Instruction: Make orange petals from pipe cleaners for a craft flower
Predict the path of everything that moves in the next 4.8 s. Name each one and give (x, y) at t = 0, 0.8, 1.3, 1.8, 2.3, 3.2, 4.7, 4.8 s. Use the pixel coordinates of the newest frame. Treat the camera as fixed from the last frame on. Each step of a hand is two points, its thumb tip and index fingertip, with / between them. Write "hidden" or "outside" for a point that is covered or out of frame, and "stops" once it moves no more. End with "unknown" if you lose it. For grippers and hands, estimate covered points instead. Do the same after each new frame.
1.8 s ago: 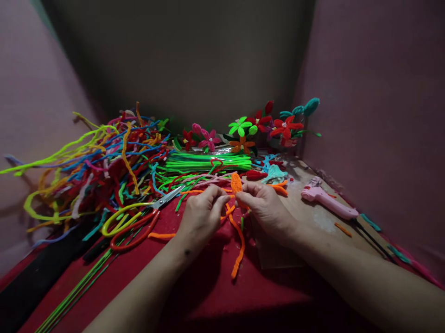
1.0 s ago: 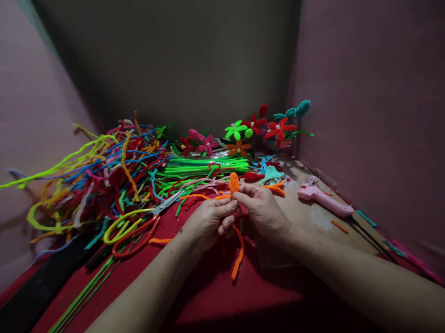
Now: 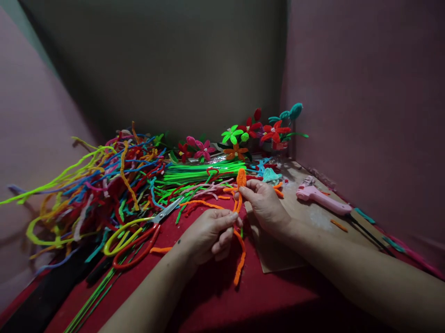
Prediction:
orange pipe cleaner petal: (241, 187) (236, 190) (220, 205) (222, 207) (225, 210) (224, 207) (228, 203) (228, 203)
left hand: (239, 215)/(243, 226) (233, 233)/(220, 242) (226, 208)/(225, 213) (228, 206)/(228, 211) (224, 202)/(224, 204) (227, 203)/(224, 212) (231, 208)/(225, 213) (230, 207)/(225, 209)
right hand: (238, 187)/(240, 192) (234, 194)/(237, 203) (225, 215)/(227, 223) (228, 218)/(235, 225) (228, 220)/(234, 226) (228, 221)/(233, 227) (230, 209)/(236, 213) (229, 210)/(237, 215)

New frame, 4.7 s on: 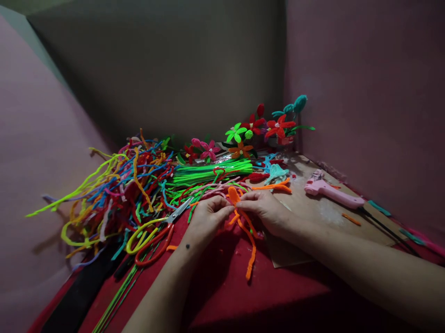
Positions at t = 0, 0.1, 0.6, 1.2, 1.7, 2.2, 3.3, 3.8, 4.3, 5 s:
orange pipe cleaner petal: (235, 202) (235, 201) (235, 202) (235, 204) (237, 198) (245, 190) (243, 194) stops
scissors with yellow and red handles: (163, 226) (163, 226) (163, 226) (163, 226) (163, 226) (163, 226) (163, 227) (150, 239) (184, 235) (218, 226)
left hand: (238, 206)/(233, 211) (237, 205)/(233, 208) (232, 205)/(231, 211) (236, 201)/(236, 203) (229, 193)/(230, 197) (254, 211)/(250, 216) (155, 239)/(156, 236) (138, 254)/(133, 258) (175, 250)/(180, 245) (208, 243)/(213, 237)
right hand: (237, 208)/(244, 211) (237, 209)/(245, 213) (239, 209)/(247, 214) (238, 211)/(245, 214) (239, 204)/(243, 205) (243, 195)/(247, 194) (242, 199)/(244, 194) (242, 201)/(242, 194) (243, 201)/(242, 197) (242, 208)/(242, 203)

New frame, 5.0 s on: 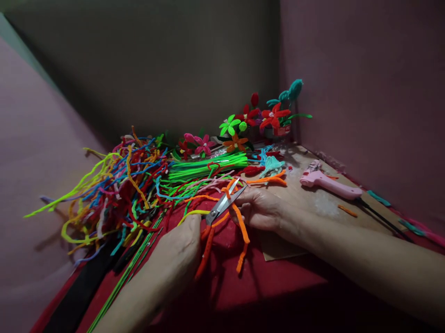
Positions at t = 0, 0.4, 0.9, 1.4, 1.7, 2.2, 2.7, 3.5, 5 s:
orange pipe cleaner petal: (233, 190) (235, 188) (233, 191) (229, 195) stops
scissors with yellow and red handles: (207, 222) (178, 227) (150, 231) stops
right hand: (232, 204)/(231, 198) (233, 194)/(234, 190) (231, 198)/(234, 197) (226, 203)/(229, 201) (226, 205)/(232, 206) (229, 198)/(230, 195) (229, 202)/(232, 204) (226, 203)/(227, 207) (229, 199)/(233, 200)

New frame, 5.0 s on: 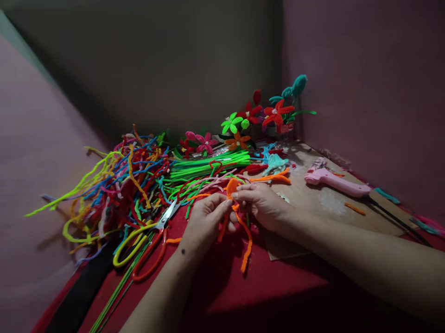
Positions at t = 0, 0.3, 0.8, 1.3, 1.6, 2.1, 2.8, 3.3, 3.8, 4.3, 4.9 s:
orange pipe cleaner petal: (232, 192) (234, 199) (234, 199) (233, 197) (231, 197) (233, 200) (229, 222) (232, 202) (232, 202) (236, 197) (230, 183)
left hand: (233, 199)/(235, 209) (236, 205)/(236, 216) (236, 202)/(237, 212) (236, 202)/(236, 207) (230, 200)/(232, 203) (235, 206)/(235, 214) (239, 221)/(235, 230) (232, 207)/(231, 216) (235, 203)/(234, 213) (238, 207)/(236, 214) (230, 197)/(228, 207)
right hand: (232, 197)/(237, 198) (233, 188)/(237, 197) (235, 190)/(236, 195) (235, 192)/(236, 196) (234, 192)/(234, 197) (237, 201)/(234, 205) (236, 216)/(244, 226) (232, 182)/(238, 195) (232, 187)/(238, 197) (232, 188)/(242, 198) (224, 227)/(240, 235)

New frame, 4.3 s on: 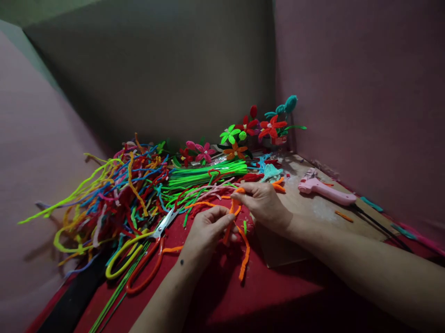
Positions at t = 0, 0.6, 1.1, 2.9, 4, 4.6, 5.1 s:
orange pipe cleaner petal: (235, 204) (230, 191) (244, 174) hidden hidden hidden hidden
long orange pipe cleaner: (177, 249) (177, 249) hidden (205, 196) (225, 194) (222, 189) (210, 203)
left hand: (237, 214)/(235, 221) (229, 205)/(227, 215) (243, 183)/(239, 190) (216, 205)/(211, 214) (224, 203)/(226, 211) (234, 198)/(238, 194) (208, 186)/(215, 191)
right hand: (231, 196)/(241, 205) (223, 234)/(239, 242) (231, 214)/(242, 224) unknown

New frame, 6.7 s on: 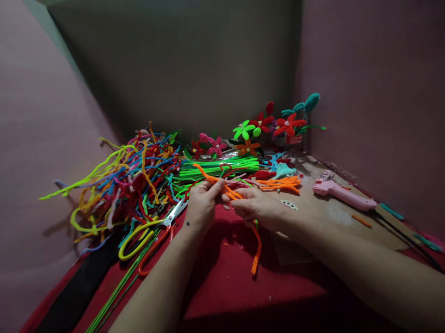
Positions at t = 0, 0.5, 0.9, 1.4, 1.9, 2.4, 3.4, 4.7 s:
long orange pipe cleaner: (229, 191) (224, 189) (226, 190) (225, 187) (227, 182) (224, 178) (221, 177) (228, 176)
left hand: (227, 180)/(228, 185) (223, 178)/(223, 183) (230, 184)/(229, 191) (229, 182)/(229, 190) (236, 189)/(232, 198) (233, 187)/(230, 190) (231, 184)/(229, 192) (240, 190)/(237, 197)
right hand: (231, 208)/(231, 207) (226, 200)/(233, 212) (235, 189)/(229, 200) (233, 203)/(232, 203) (232, 200)/(233, 205) (233, 200)/(233, 197) (232, 196)/(235, 199) (235, 205)/(234, 205)

